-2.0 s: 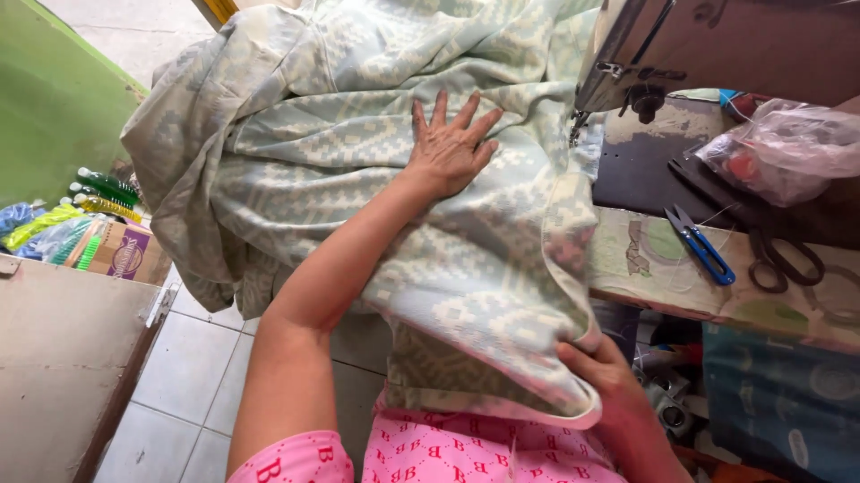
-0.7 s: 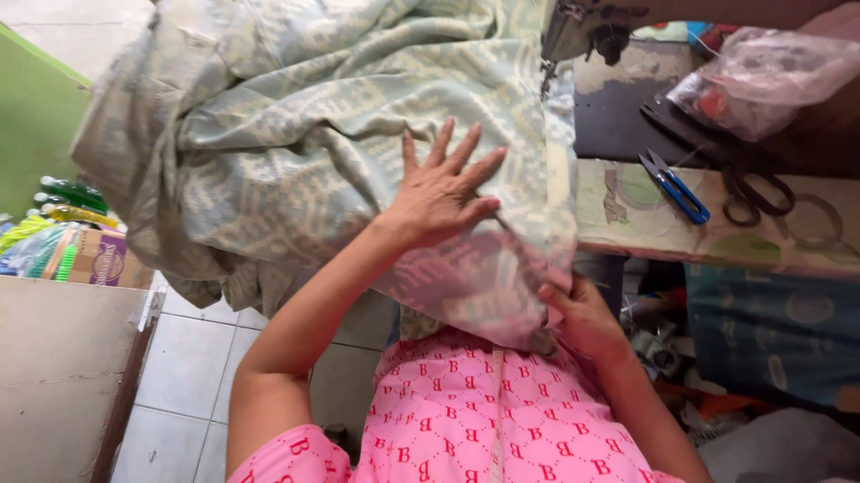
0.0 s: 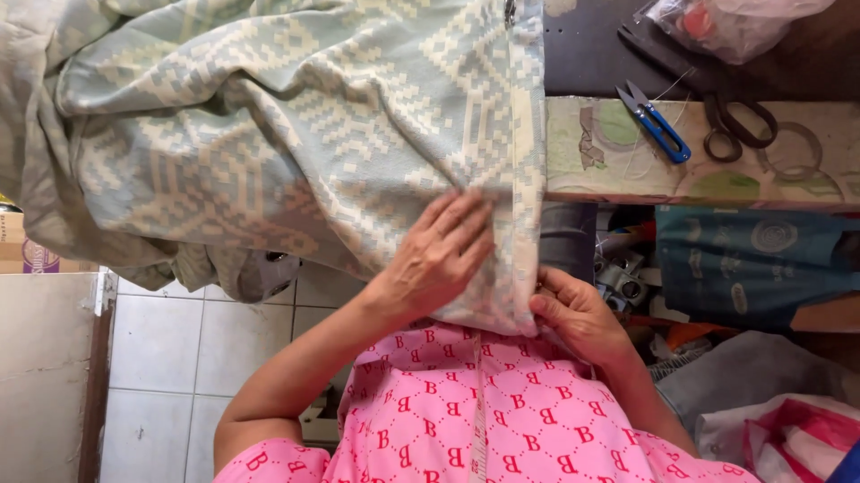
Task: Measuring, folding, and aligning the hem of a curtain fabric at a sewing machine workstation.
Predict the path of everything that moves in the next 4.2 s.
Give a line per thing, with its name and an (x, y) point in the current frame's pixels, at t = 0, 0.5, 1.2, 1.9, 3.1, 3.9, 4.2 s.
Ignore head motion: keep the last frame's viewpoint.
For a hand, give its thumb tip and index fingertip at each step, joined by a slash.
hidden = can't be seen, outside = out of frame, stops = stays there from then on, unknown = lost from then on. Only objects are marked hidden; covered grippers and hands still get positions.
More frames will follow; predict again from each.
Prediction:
blue thread snips: (654, 123) (654, 123) (654, 123) (654, 123) (659, 112) (551, 149) (670, 136)
left hand: (492, 245)/(493, 231) (524, 271)/(520, 257) (498, 209)/(492, 201) (513, 146)/(514, 144) (472, 158)/(479, 162) (489, 178)/(489, 188) (390, 308)/(395, 314)
right hand: (528, 296)/(514, 271) (500, 345)/(504, 314) (499, 280)/(505, 266) (495, 257)/(494, 245) (683, 118)/(669, 108) (534, 152)/(537, 135) (647, 127)/(666, 97)

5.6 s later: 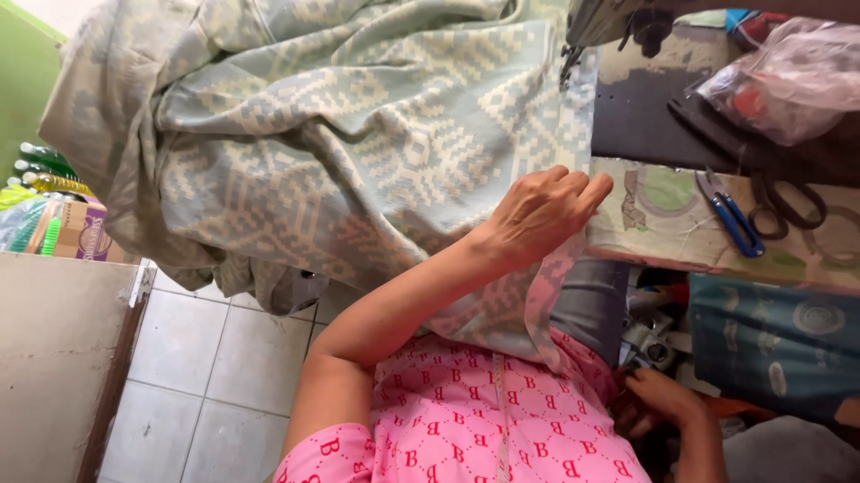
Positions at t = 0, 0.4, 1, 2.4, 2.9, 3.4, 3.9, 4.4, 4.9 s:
pale green patterned curtain fabric: (336, 154) (339, 145) (340, 139) (340, 142) (341, 152) (369, 167) (335, 152) (341, 122) (336, 139)
pink measuring tape: (503, 416) (503, 416) (503, 416) (642, 300) (626, 309) (603, 297) (584, 349) (527, 424) (587, 379)
left hand: (590, 201)/(593, 189) (599, 215)/(601, 139) (591, 229)/(592, 118) (556, 242)/(586, 212) (559, 252)/(577, 228) (557, 250)/(575, 228) (552, 254)/(571, 236) (553, 252)/(576, 237) (579, 321)/(573, 247)

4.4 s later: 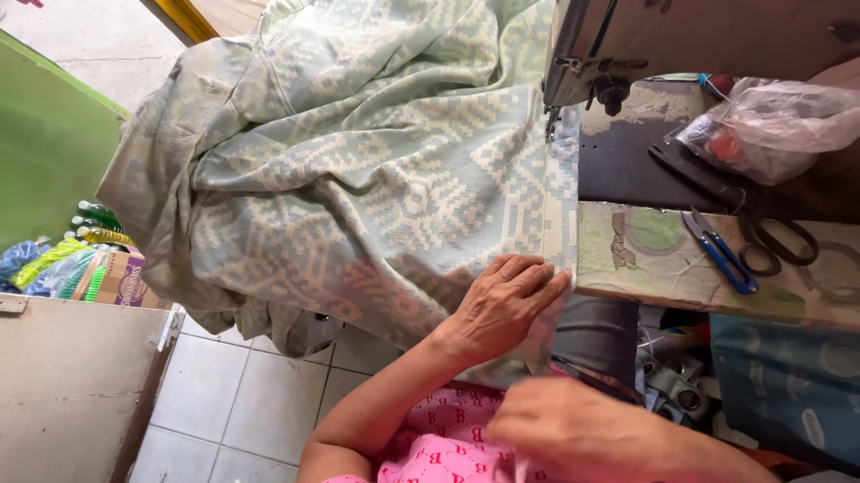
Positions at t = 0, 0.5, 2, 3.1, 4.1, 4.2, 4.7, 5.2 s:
pale green patterned curtain fabric: (349, 174) (341, 193) (351, 182) (354, 197) (372, 220) (376, 226) (371, 237) (360, 230)
pink measuring tape: (527, 463) (579, 406) (569, 380) (594, 331) (604, 341) (604, 340) (602, 352) (605, 347)
left hand: (546, 288)/(565, 273) (573, 355)/(563, 282) (552, 297)/(557, 276) (549, 296)/(557, 276) (546, 299)/(559, 286) (546, 298)/(557, 287) (545, 295)/(549, 295) (544, 287)/(558, 281)
right hand: (501, 436)/(503, 437) (567, 335)/(550, 320) (598, 312)/(581, 302) (679, 226)/(664, 215) (685, 230)/(671, 219) (684, 230)/(670, 219) (679, 233)/(668, 223) (665, 234)/(660, 227)

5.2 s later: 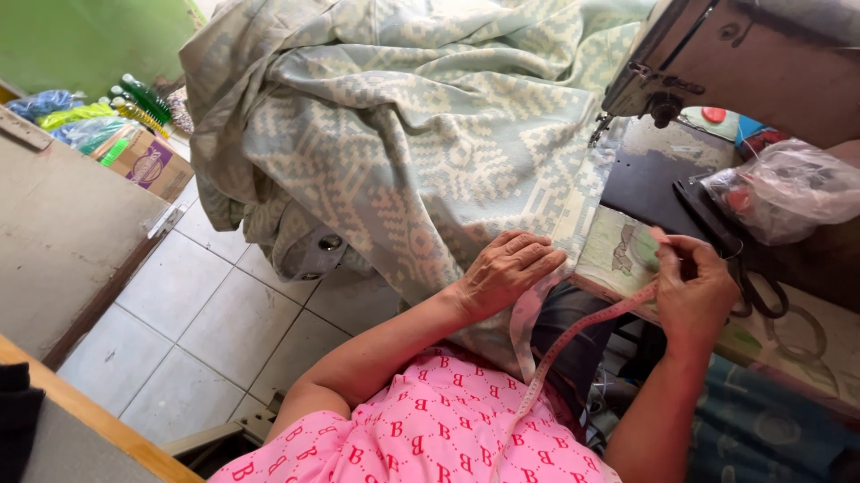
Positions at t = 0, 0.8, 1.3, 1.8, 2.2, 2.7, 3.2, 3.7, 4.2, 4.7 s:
pale green patterned curtain fabric: (410, 154) (395, 132) (393, 129) (397, 122) (427, 131) (445, 147) (452, 156) (456, 155) (461, 150) (454, 129)
pink measuring tape: (585, 323) (578, 307) (589, 301) (554, 289) (585, 257) (577, 234) (569, 232) (566, 234) (579, 237) (546, 254)
left hand: (549, 258)/(564, 255) (552, 257)/(569, 253) (555, 254)/(566, 253) (547, 246)/(558, 245) (558, 248)/(565, 245) (559, 256)/(565, 246) (557, 249)/(562, 247) (563, 246)/(563, 247) (563, 249)/(567, 246) (561, 231)/(567, 233)
right hand: (666, 251)/(665, 243) (587, 222)/(588, 216) (599, 223)/(595, 213) (581, 280)/(571, 272) (625, 243)/(617, 240) (593, 233)/(592, 232) (577, 239)/(583, 242) (591, 241)/(592, 244) (602, 245)/(602, 249) (585, 207)/(594, 168)

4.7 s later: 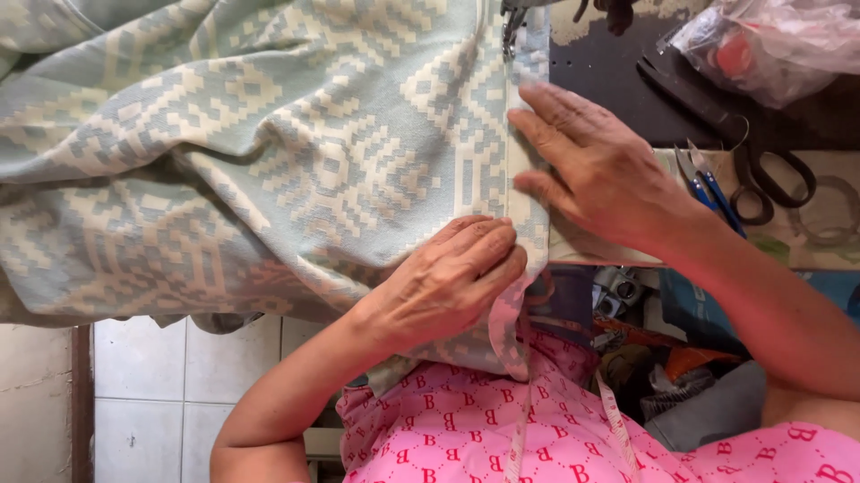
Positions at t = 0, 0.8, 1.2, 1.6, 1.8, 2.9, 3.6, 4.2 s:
pale green patterned curtain fabric: (282, 161) (306, 134) (295, 150) (290, 150) (289, 147) (293, 142) (278, 210) (279, 230)
left hand: (506, 250)/(516, 251) (481, 237)/(504, 229) (483, 225)/(505, 213) (480, 207)/(504, 191) (482, 198)/(504, 181) (493, 125)/(514, 114) (435, 197)/(411, 122) (467, 273)/(467, 255)
right hand: (524, 179)/(516, 115) (514, 175)/(511, 117) (516, 158)/(509, 106) (518, 135)/(510, 86) (516, 127)/(511, 92) (529, 102)/(524, 66) (557, 363)/(558, 312) (487, 406)/(500, 402)

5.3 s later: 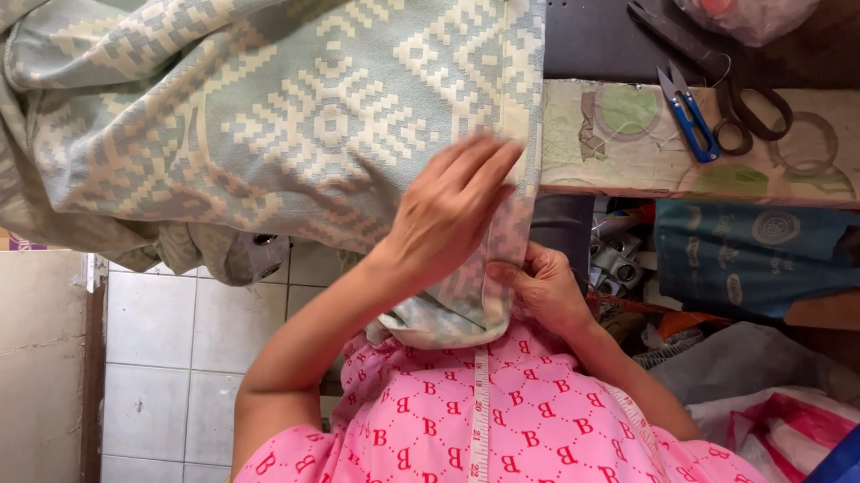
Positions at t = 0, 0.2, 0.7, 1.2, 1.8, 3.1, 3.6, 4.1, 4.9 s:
pale green patterned curtain fabric: (296, 134) (297, 133) (286, 119) (234, 99) (237, 95) (243, 111) (258, 118) (286, 106) (296, 119)
pink measuring tape: (481, 413) (481, 413) (598, 345) (600, 352) (484, 344) (640, 339) (572, 295) (591, 260) (577, 259)
left hand: (513, 189)/(518, 149) (556, 152)/(557, 75) (514, 218)/(547, 183) (520, 201)/(540, 187) (528, 198)/(541, 189) (526, 218)/(533, 214) (539, 217)/(546, 213) (530, 201)/(531, 171) (517, 183)/(520, 180)
right hand: (489, 267)/(490, 262) (491, 264)/(491, 261) (564, 288)/(591, 299) (558, 269)/(575, 239) (592, 293)/(582, 297) (627, 211)/(625, 187) (541, 233)/(536, 175) (583, 145)/(580, 143) (451, 359)/(442, 354)

